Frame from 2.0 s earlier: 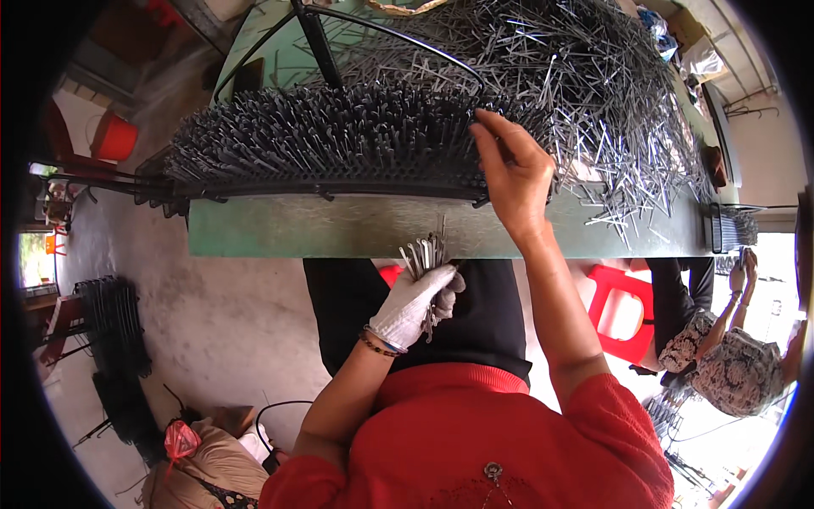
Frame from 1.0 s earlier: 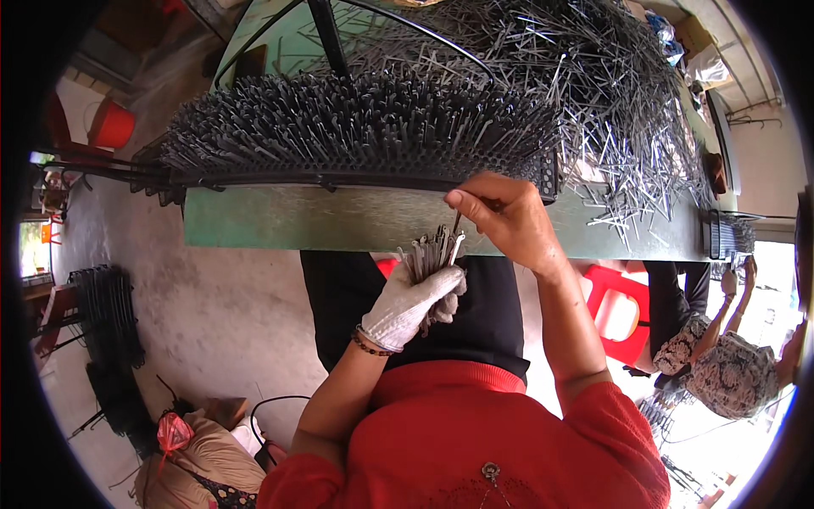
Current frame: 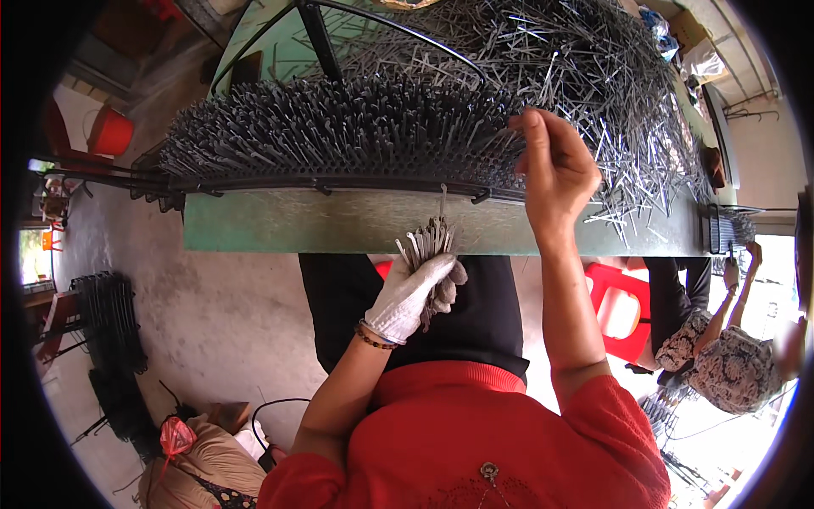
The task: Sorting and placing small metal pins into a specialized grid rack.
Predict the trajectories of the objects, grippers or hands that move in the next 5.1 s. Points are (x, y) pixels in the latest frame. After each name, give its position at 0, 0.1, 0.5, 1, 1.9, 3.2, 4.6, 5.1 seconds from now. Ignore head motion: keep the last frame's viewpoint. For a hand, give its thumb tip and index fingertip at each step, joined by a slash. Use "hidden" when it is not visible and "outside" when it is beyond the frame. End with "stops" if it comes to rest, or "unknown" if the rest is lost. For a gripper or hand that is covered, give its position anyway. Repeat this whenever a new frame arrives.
bundle of metal pins: (431, 257) (432, 258) (432, 259) (435, 260) (439, 257) (445, 254) (451, 265) (451, 254)
thin metal pin: (497, 135) (489, 132) (466, 129) (460, 135) hidden hidden hidden hidden
thin metal pin: (443, 206) (444, 209) (443, 209) (450, 212) (498, 118) hidden hidden hidden
left hand: (448, 256)/(455, 269) (449, 258)/(456, 271) (450, 261)/(457, 272) (454, 264)/(459, 273) (457, 262)/(465, 266) (465, 263)/(469, 266) (473, 275)/(475, 277) (469, 261)/(468, 270)
right hand: (528, 118)/(521, 113) (515, 116)/(512, 110) (477, 115)/(480, 108) (470, 138)/(477, 123) (515, 107)/(519, 101) (471, 183)/(478, 189) (457, 205)/(462, 184) (512, 170)/(501, 170)

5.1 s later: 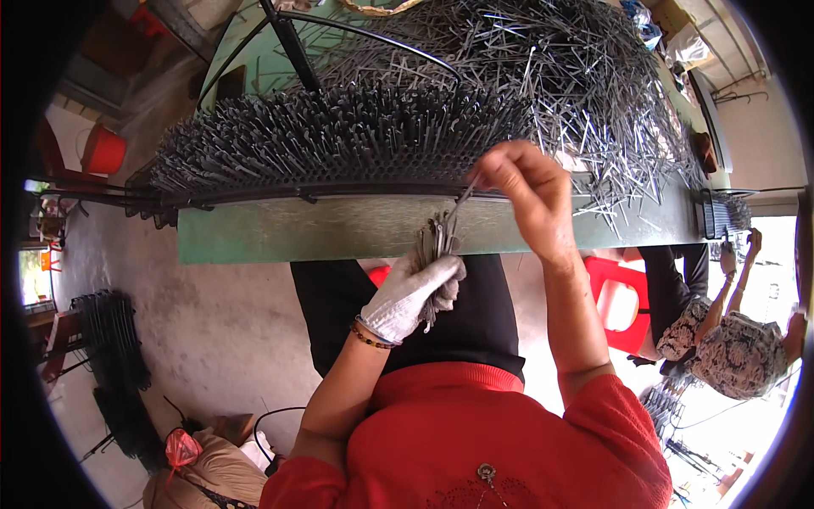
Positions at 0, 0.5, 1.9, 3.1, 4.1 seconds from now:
thin metal pin: (464, 196) (498, 129) hidden hidden hidden
thin metal pin: hidden hidden (445, 229) (491, 134) hidden
left hand: (455, 261)/(455, 270) (446, 267)/(453, 257) (443, 257)/(448, 256) (452, 265)/(458, 254) (451, 252)/(454, 253)
right hand: (489, 167)/(479, 168) (523, 115)/(521, 114) (451, 208)/(453, 206) (503, 123)/(507, 117) (510, 160)/(506, 158)

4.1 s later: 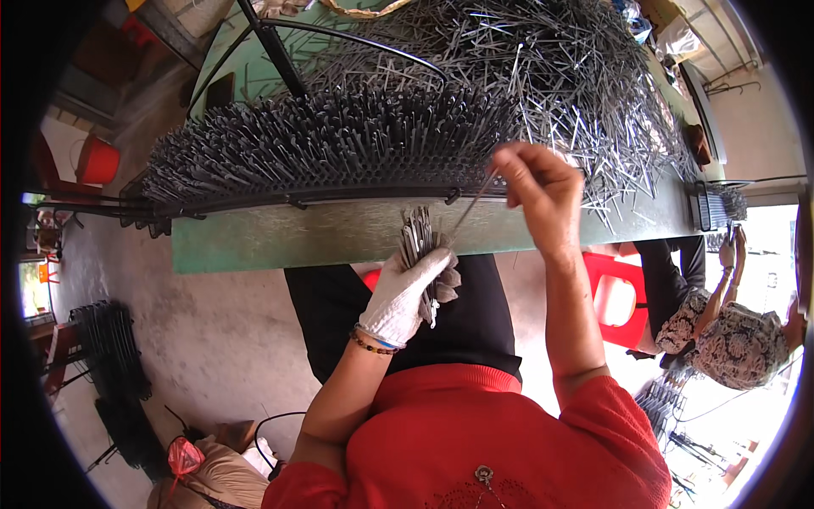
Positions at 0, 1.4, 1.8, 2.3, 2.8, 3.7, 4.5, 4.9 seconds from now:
bundle of metal pins: (421, 251) (432, 254) stops
thin metal pin: (472, 204) (486, 115) (480, 120) (469, 132) hidden hidden hidden hidden
thin metal pin: hidden hidden hidden hidden (454, 231) (515, 135) (492, 137) (479, 150)
right hand: (498, 159)/(493, 157) (497, 102)/(504, 93) (495, 108)/(497, 100) (484, 123)/(485, 110) (491, 134)/(490, 120) (532, 125)/(536, 115) (501, 132)/(505, 111) (493, 142)/(491, 126)

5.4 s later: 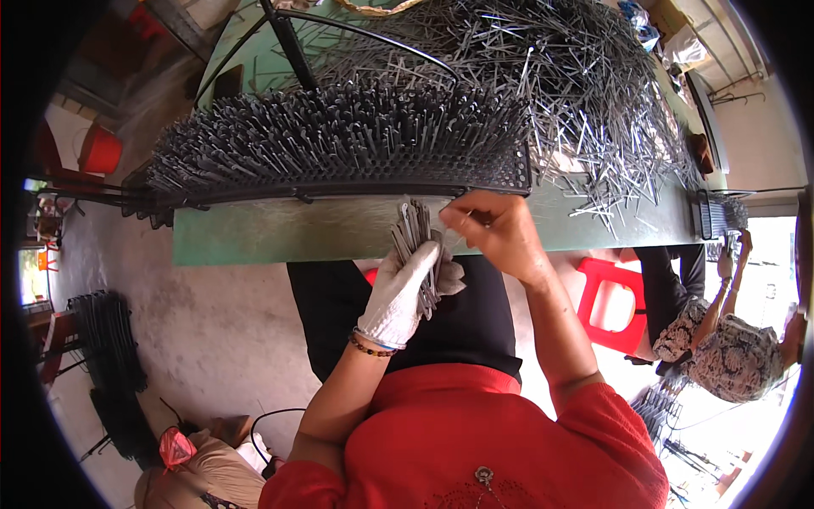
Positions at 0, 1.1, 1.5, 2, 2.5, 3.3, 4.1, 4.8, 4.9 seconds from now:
bundle of metal pins: (417, 248) (413, 249) (402, 242) (403, 243) (403, 247) (407, 248) (415, 251) stops
thin metal pin: (463, 219) (409, 149) hidden hidden hidden hidden hidden hidden hidden
thin metal pin: hidden hidden (416, 218) (431, 222) (449, 123) (420, 138) hidden hidden hidden
thin metal pin: hidden hidden hidden hidden hidden (424, 218) (463, 130) (440, 144) (439, 145)
right hand: (449, 212)/(449, 213) (413, 143)/(416, 132) (424, 185)/(427, 175) (435, 185)/(436, 184) (459, 113)/(462, 100) (427, 142)/(427, 129) (478, 116)/(480, 108) (448, 133)/(454, 125) (446, 135)/(449, 128)

